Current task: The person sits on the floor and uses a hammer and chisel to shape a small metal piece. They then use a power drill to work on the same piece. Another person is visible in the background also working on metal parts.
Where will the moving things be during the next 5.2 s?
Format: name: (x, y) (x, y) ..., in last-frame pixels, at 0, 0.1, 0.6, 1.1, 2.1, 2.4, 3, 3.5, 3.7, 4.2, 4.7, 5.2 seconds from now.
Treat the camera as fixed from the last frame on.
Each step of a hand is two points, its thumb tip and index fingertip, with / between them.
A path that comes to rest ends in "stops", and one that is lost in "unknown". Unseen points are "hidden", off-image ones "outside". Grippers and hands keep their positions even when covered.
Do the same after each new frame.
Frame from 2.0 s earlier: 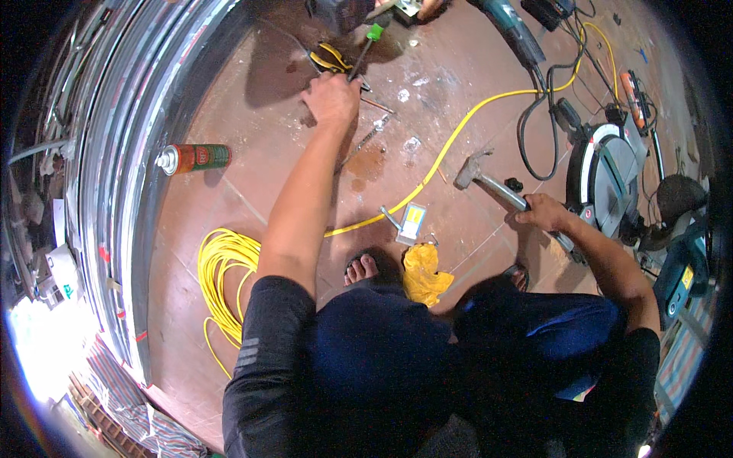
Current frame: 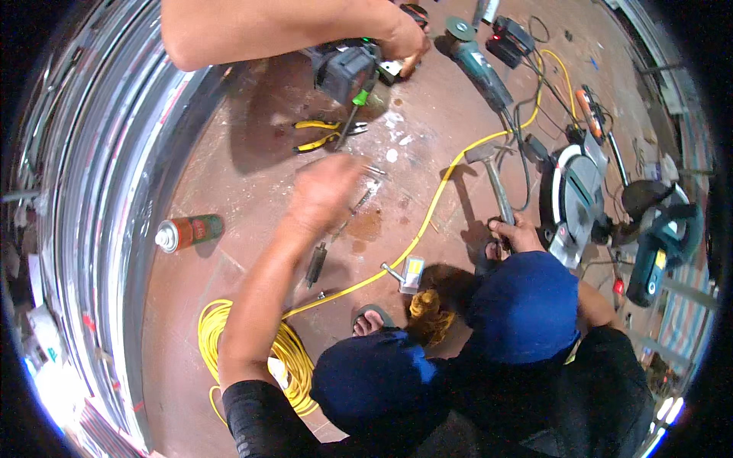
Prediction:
claw hammer with metal handle: (500, 195) (504, 169) (504, 157) (484, 194) (481, 185) stops
thin steel chisel rod: (369, 169) (385, 157) (446, 113) (433, 185) (427, 194) (434, 199) (414, 187) (406, 168) (412, 167) (425, 178) (417, 171) (420, 171)
left hand: (334, 168)/(340, 151) (408, 175)/(425, 159) (440, 123)/(444, 110) (431, 190)/(431, 179) (437, 205)/(425, 206) (447, 205)/(436, 203) (418, 172)/(413, 180) (398, 155)/(401, 166) (406, 153)/(408, 165) (430, 162)/(426, 173) (421, 155)/(418, 165) (426, 157)/(420, 166)
right hand: (497, 222)/(498, 223) (496, 199)/(499, 202) (490, 176)/(489, 180) (475, 205)/(478, 207) (462, 89)/(458, 67) (455, 190)/(447, 180) (451, 201)/(444, 210) (467, 162)/(465, 165) (468, 170)/(461, 168) (463, 178)/(464, 185) (458, 181)/(459, 176) (453, 184)/(459, 182)

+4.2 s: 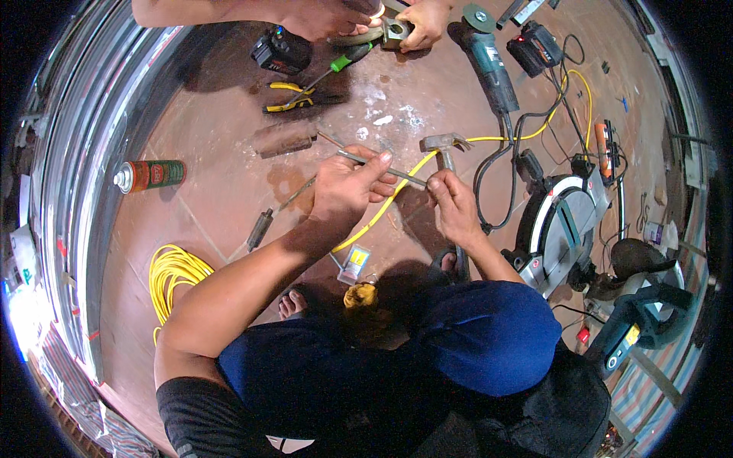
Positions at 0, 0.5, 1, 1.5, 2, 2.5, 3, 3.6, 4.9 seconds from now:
thin steel chisel rod: (384, 169) (380, 159) (386, 161) (387, 161) (390, 160) (392, 159) (393, 159) (395, 159) (371, 62)
left hand: (386, 153)/(382, 164) (380, 144)/(376, 154) (387, 147)/(381, 155) (390, 149)/(385, 158) (394, 150)/(390, 159) (395, 151)/(390, 157) (396, 152)/(390, 157) (397, 154)/(391, 156) (365, 62)/(372, 49)
right hand: (431, 180)/(431, 188) (429, 181)/(432, 176) (424, 183)/(431, 183) (424, 184)/(431, 181) (424, 184)/(431, 181) (424, 184)/(431, 181) (425, 183)/(432, 179) (424, 183)/(431, 179) (434, 165)/(431, 159)

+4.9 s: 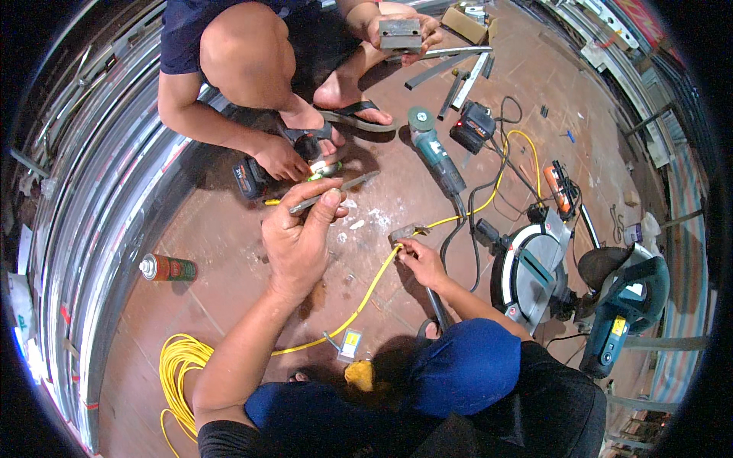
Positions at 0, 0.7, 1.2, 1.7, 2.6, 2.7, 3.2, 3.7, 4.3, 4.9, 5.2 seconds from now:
thin steel chisel rod: (334, 192) (328, 178) (350, 197) (353, 201) (311, 204) (312, 213) (313, 234) (330, 237) (360, 232) (362, 225) (357, 224)
square metal block with round hole: (400, 35) (400, 35) (400, 35) (400, 35) (359, 179) (358, 185) (353, 220) (363, 220) (369, 236) (368, 239) (369, 243)
left hand: (331, 194)/(334, 183) (312, 184)/(322, 173) (318, 194)/(333, 189) (315, 195)/(332, 195) (308, 198)/(312, 199) (307, 209)/(311, 210) (314, 232)/(312, 230) (337, 237)/(336, 231) (366, 236)/(364, 232) (367, 230)/(363, 228) (367, 226)/(357, 230)
right hand: (404, 253)/(401, 249) (403, 252)/(405, 252) (402, 195)/(394, 186) (409, 199)/(399, 190) (360, 192)/(371, 170) (361, 204)/(377, 186) (361, 243)/(364, 214) (369, 248)/(370, 220) (374, 265)/(372, 237) (381, 267)/(374, 236) (382, 267)/(375, 239)

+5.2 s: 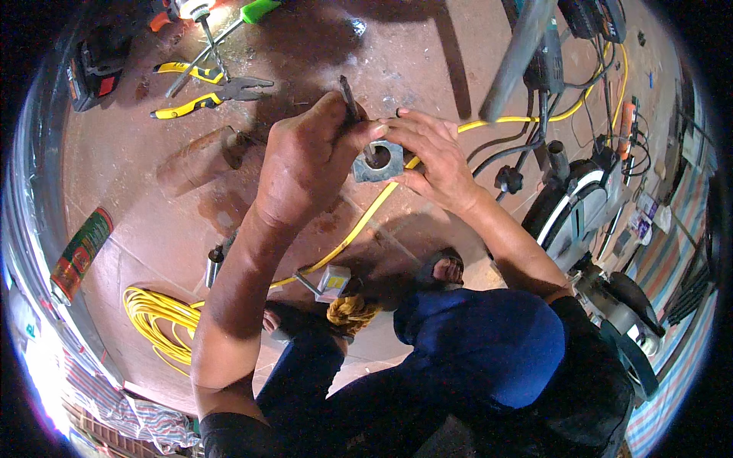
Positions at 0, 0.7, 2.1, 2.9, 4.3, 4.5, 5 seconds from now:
claw hammer with metal handle: (521, 48) hidden (592, 109) (545, 214) (522, 164) (495, 186) (523, 146)
thin steel chisel rod: (356, 117) (386, 127) (366, 168) (351, 136) hidden hidden hidden
square metal block with round hole: (378, 160) (384, 178) stops
left hand: (380, 128)/(354, 127) (397, 141)/(384, 134) (378, 184)/(383, 178) (367, 143)/(364, 140) (393, 164)/(391, 155) (387, 169)/(390, 160) (388, 171)/(393, 161)
right hand: (392, 181)/(386, 132) outside unknown

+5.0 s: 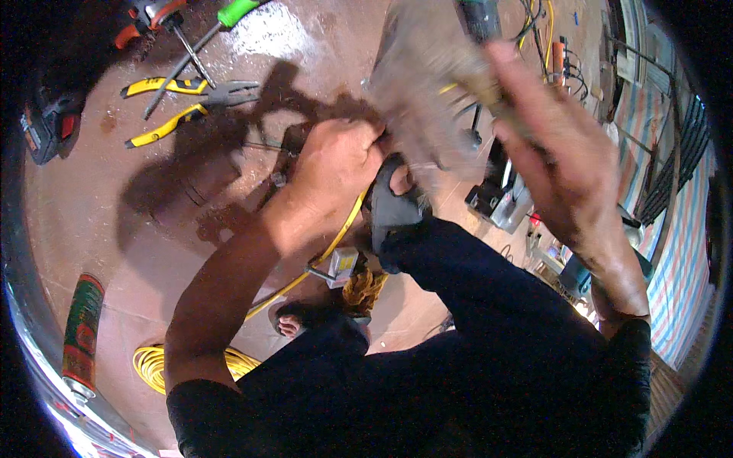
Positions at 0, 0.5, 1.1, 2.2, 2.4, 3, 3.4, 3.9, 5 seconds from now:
claw hammer with metal handle: (504, 103) (483, 149) (540, 131) (622, 155) (494, 162) (550, 129) (526, 127) (496, 127) (484, 167)
thin steel chisel rod: hidden (384, 135) (374, 112) (402, 143) (393, 137) (365, 119) (377, 131) hidden hidden
left hand: (383, 144)/(384, 135) (395, 147)/(380, 147) (391, 126)/(375, 123) (397, 154)/(391, 148) (401, 153)/(390, 147) (381, 126)/(369, 120) (392, 143)/(383, 137) (395, 151)/(390, 137) (405, 155)/(396, 147)
right hand: (518, 134)/(472, 72) (506, 168)/(471, 114) (523, 140)/(530, 118) (516, 173)/(525, 97) (496, 175)/(480, 121) (532, 133)/(543, 98) (517, 145)/(519, 88) (495, 160)/(482, 92) (498, 185)/(470, 126)

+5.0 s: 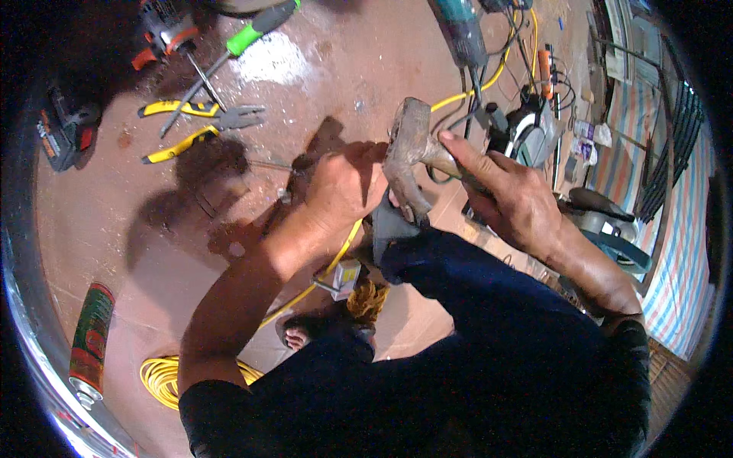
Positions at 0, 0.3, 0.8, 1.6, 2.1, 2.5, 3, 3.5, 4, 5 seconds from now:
claw hammer with metal handle: (470, 174) (470, 175) (500, 140) (518, 145) (536, 163) (474, 139) (437, 125) (435, 115) (440, 126) (430, 113)
thin steel chisel rod: hidden hidden (407, 191) (375, 141) (410, 159) (377, 122) (313, 107) (299, 114) (331, 140) (292, 281)
square metal block with round hole: (379, 169) (379, 169) (379, 169) (379, 169) (379, 169) (379, 169) (372, 165) (371, 165) (375, 165) (353, 156)
left hand: (399, 169)/(390, 162) (392, 175)/(392, 166) (404, 186)/(404, 180) (387, 149)/(375, 146) (405, 173)/(401, 159) (385, 131)/(370, 139) (305, 63)/(310, 81) (303, 75)/(301, 93) (350, 128)/(336, 121) (282, 265)/(283, 244)
right hand: (485, 191)/(453, 138) (490, 189)/(455, 139) (498, 159)/(490, 99) (502, 152)/(508, 145) (497, 179)/(509, 118) (456, 146)/(457, 109) (409, 193)/(397, 171) (402, 196)/(393, 173) (436, 193)/(438, 160) (352, 181)/(364, 140)

